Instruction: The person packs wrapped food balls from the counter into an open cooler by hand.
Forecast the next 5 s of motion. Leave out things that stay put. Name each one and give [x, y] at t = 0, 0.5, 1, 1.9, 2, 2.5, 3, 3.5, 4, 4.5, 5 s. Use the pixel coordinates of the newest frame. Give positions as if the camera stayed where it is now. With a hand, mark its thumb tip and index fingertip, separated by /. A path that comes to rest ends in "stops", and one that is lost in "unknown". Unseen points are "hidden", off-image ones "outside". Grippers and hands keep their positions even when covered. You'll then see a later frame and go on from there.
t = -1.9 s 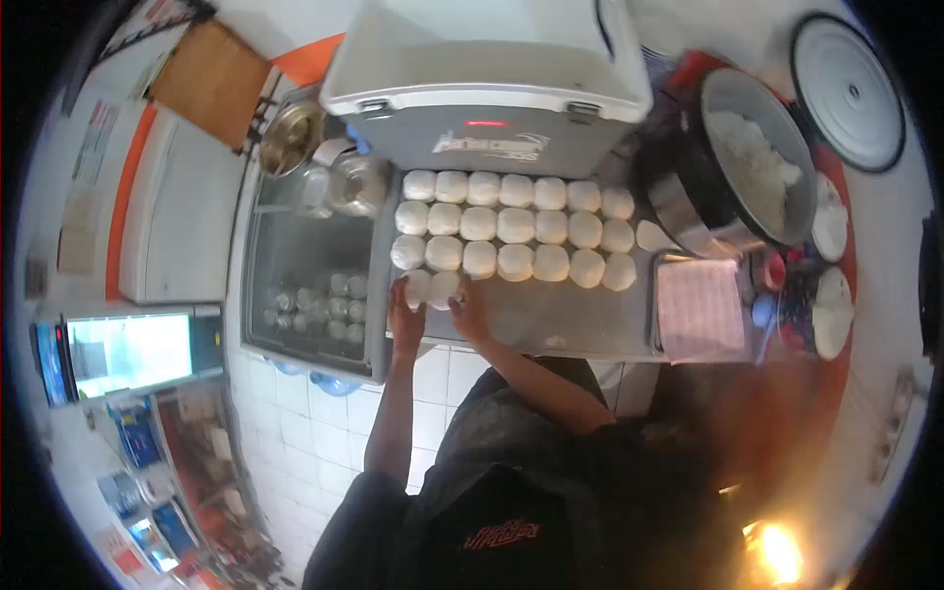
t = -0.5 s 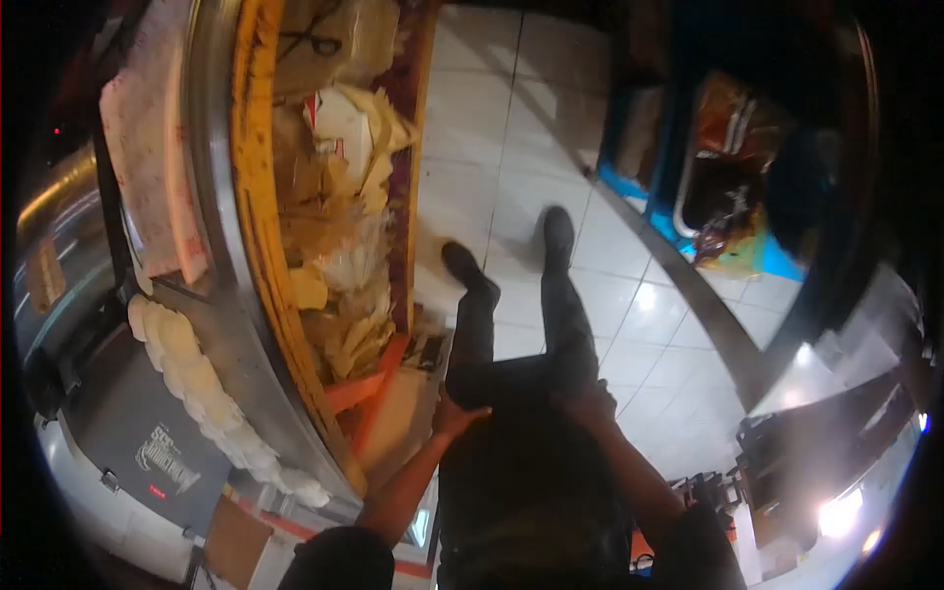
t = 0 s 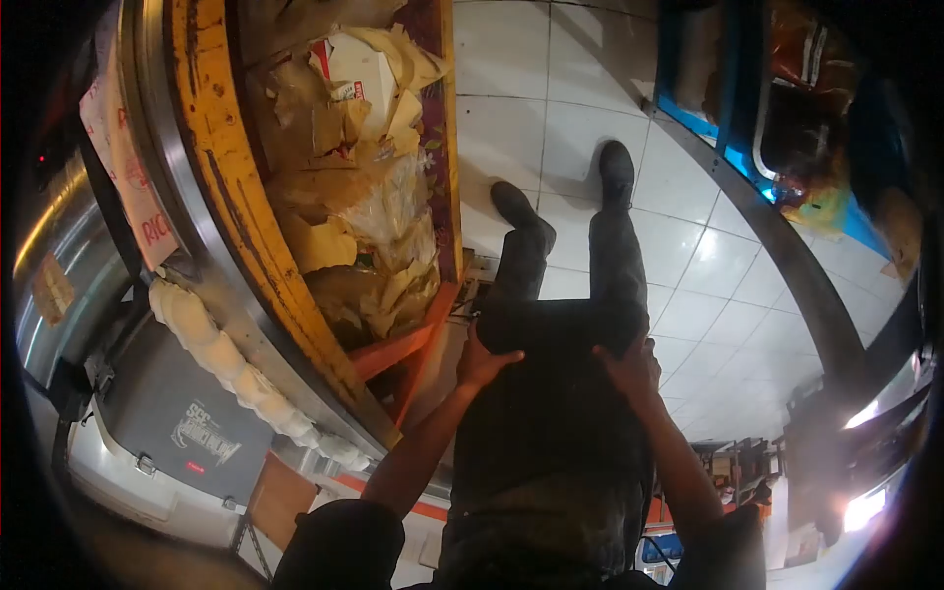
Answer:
white wrapped food ball: [338, 450] [338, 450] [338, 450] [338, 450] [338, 450] [338, 450] [338, 450] [335, 452] [330, 453] [205, 530] [211, 407]
white wrapped food ball: [356, 460] [356, 460] [356, 460] [356, 460] [356, 460] [356, 460] [356, 460] [349, 457] [345, 462] [303, 494] [317, 498]
left hand: [522, 354]/[481, 316] [534, 362]/[486, 325] [531, 368]/[480, 335] [561, 382]/[524, 356] [550, 392]/[515, 370] [441, 491]/[437, 473] [348, 517]/[350, 505] [339, 467]/[347, 462] [327, 476]/[344, 459] [295, 509]/[295, 487] [307, 510]/[312, 489]
right hand: [600, 351]/[651, 314] [608, 354]/[658, 318] [601, 357]/[651, 320] [599, 367]/[646, 337] [590, 361]/[635, 328] [450, 404]/[471, 374] [166, 345]/[168, 295] [316, 476]/[312, 453] [310, 479]/[317, 449] [195, 537]/[202, 523] [211, 424]/[206, 401]

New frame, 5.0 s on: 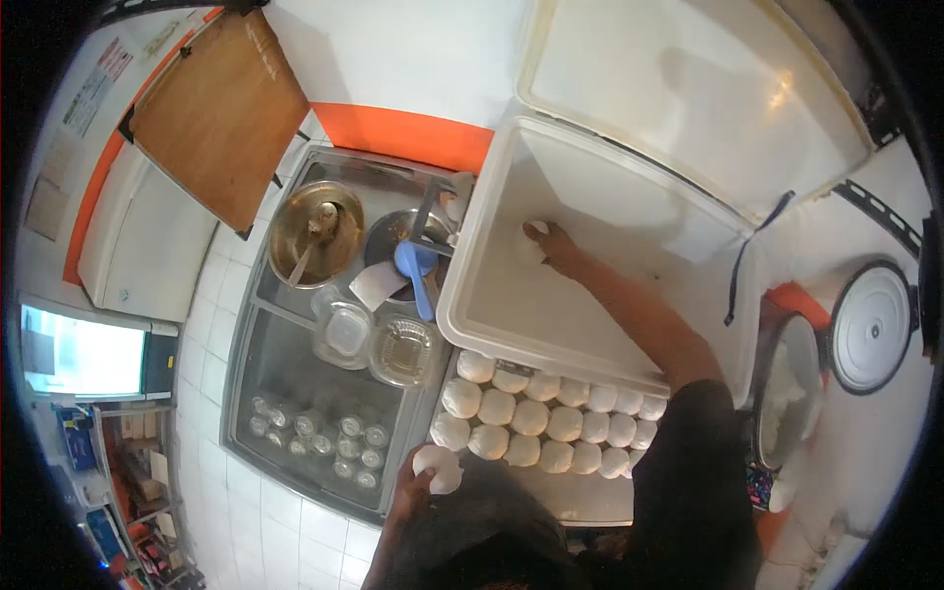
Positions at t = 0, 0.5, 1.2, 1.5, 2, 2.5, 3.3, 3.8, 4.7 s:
white wrapped food ball: [533, 242] [509, 236] stops
white wrapped food ball: [438, 469] [437, 461] [618, 396] [587, 250] [547, 244] [541, 252] stops
white wrapped food ball: [450, 431] [450, 431] [450, 431] [450, 431] [450, 431] [450, 431] [452, 444] [606, 379] [586, 263]
left hand: [433, 469]/[431, 445] [431, 462]/[427, 439] [613, 507]/[569, 369] [440, 457]/[425, 421] [422, 458]/[421, 436] [432, 465]/[422, 443] [463, 458]/[433, 435] [482, 475]/[479, 430] [420, 391]/[397, 376]
right hand: [522, 228]/[534, 220] [509, 238]/[527, 227] [639, 394]/[618, 331] [600, 236]/[586, 236] [532, 239]/[556, 235] [566, 235]/[567, 227] [492, 457]/[513, 429] [624, 395]/[612, 331] [572, 256]/[588, 247]

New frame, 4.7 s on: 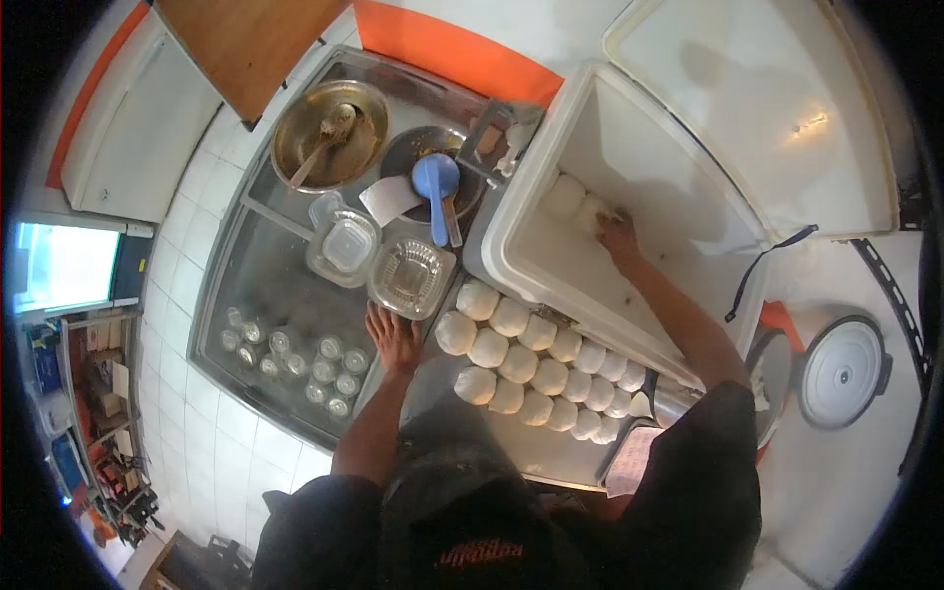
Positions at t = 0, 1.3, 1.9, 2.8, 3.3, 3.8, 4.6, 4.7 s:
white wrapped food ball: [475, 385] [449, 408] [693, 288] [621, 244] stops
white wrapped food ball: [506, 397] [506, 397] [506, 397] [506, 397] [506, 397] [504, 396] [533, 426] [627, 405]
right hand: [598, 214]/[612, 209] [440, 420]/[452, 388] [722, 303]/[702, 251] [619, 249]/[653, 255] [681, 213]/[668, 213] [495, 403]/[526, 385] [561, 439]/[542, 390] [636, 408]/[637, 358]

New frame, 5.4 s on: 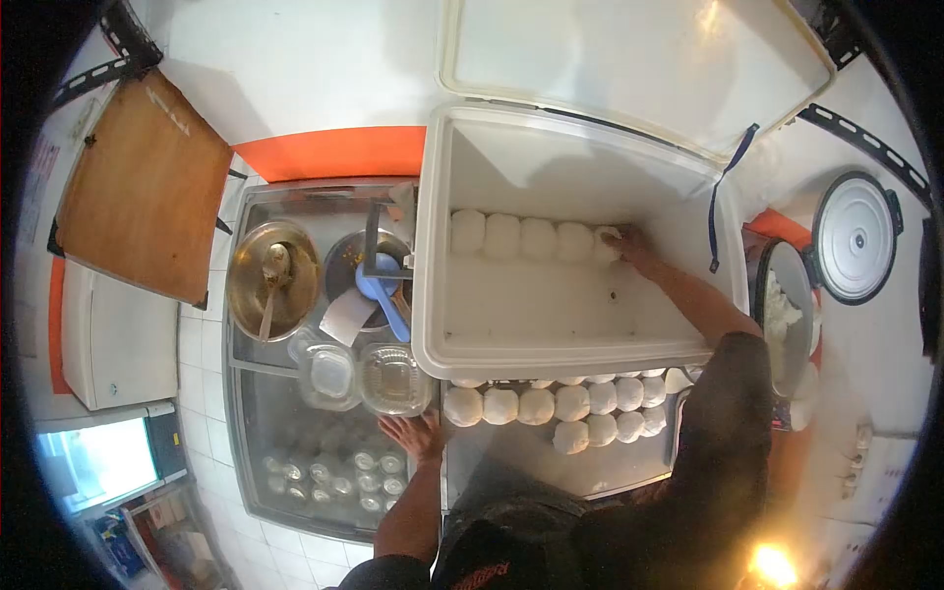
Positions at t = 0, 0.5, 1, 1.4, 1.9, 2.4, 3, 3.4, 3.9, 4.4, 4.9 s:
white wrapped food ball: [571, 437] [571, 437] [571, 437] [556, 448] [522, 466] [648, 237] [640, 241] [623, 294] [621, 296] [618, 276] [617, 270]
right hand: [603, 242]/[611, 228] [606, 256]/[603, 235] [649, 439]/[635, 446] [551, 454]/[580, 432] [519, 475]/[528, 450] [661, 229]/[654, 217] [626, 235]/[654, 223] [612, 301]/[618, 274] [627, 331]/[599, 289] [616, 295]/[614, 251] [621, 288]/[618, 251]

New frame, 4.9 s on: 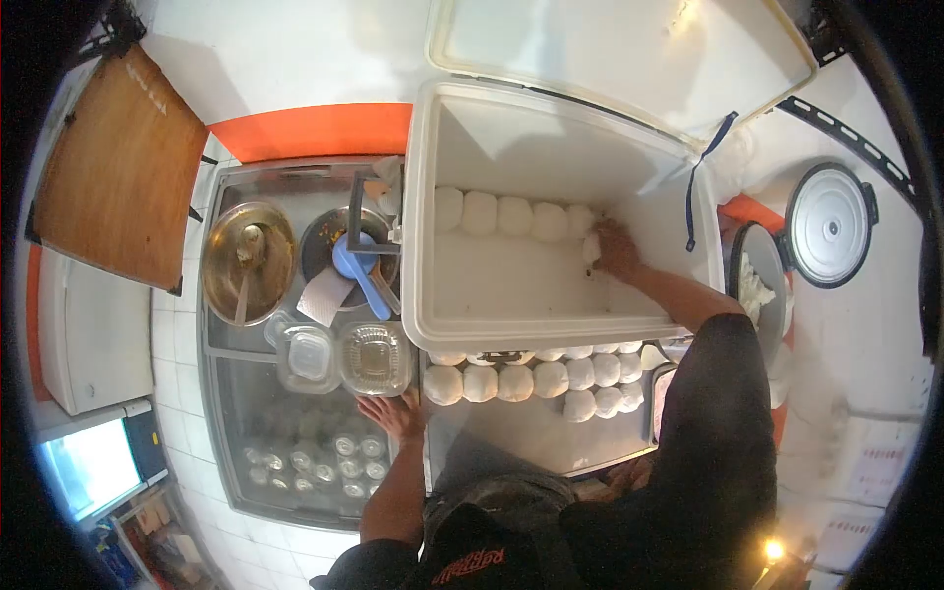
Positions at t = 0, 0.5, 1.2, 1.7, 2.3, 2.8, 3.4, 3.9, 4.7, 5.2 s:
white wrapped food ball: [593, 248] [595, 244] [596, 238] [599, 232] [602, 224] stops
white wrapped food ball: [479, 383] [479, 383] [479, 383] [479, 383] [479, 383] [474, 393] [632, 317] [451, 249] stops
left hand: [404, 388]/[369, 381] [404, 388]/[370, 381] [403, 389]/[371, 380] [404, 389]/[370, 382] [404, 389]/[372, 380] [464, 406]/[437, 381] [374, 389]/[345, 386] [385, 382]/[343, 381] stops
right hand: [597, 265]/[594, 229] [594, 264]/[594, 225] [590, 270]/[603, 268] [593, 265]/[600, 259] [641, 419]/[619, 419] [472, 412]/[468, 374] [638, 330]/[605, 282] [446, 275]/[434, 231] [460, 288]/[454, 280] [448, 424]/[439, 388]

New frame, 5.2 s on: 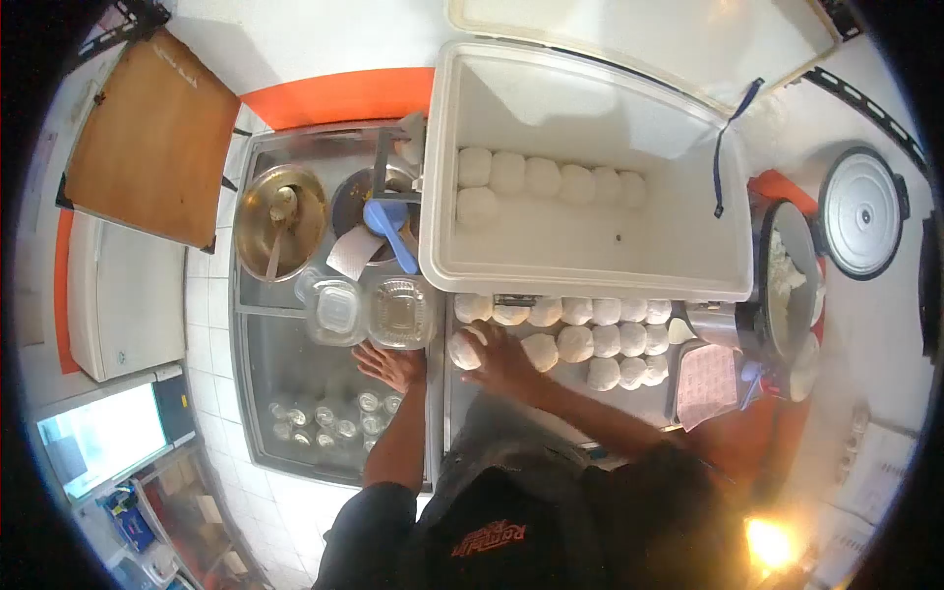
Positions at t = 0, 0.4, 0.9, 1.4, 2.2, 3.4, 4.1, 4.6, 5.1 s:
white wrapped food ball: [466, 350] [481, 386] [538, 208] [519, 209] stops
white wrapped food ball: [540, 351] [540, 351] [540, 351] [540, 351] [531, 361] [559, 225] [552, 216] stops
white wrapped food ball: [575, 344] [575, 344] [575, 344] [575, 344] [575, 344] [575, 344] [575, 344] [543, 374] [646, 216]
right hand: [468, 379]/[460, 342] [476, 391]/[462, 363] [526, 224]/[532, 195] [536, 233]/[519, 221] [534, 380]/[527, 340] [579, 270]/[563, 232] [625, 351]/[619, 356] [543, 387]/[548, 355] [647, 216]/[620, 196]

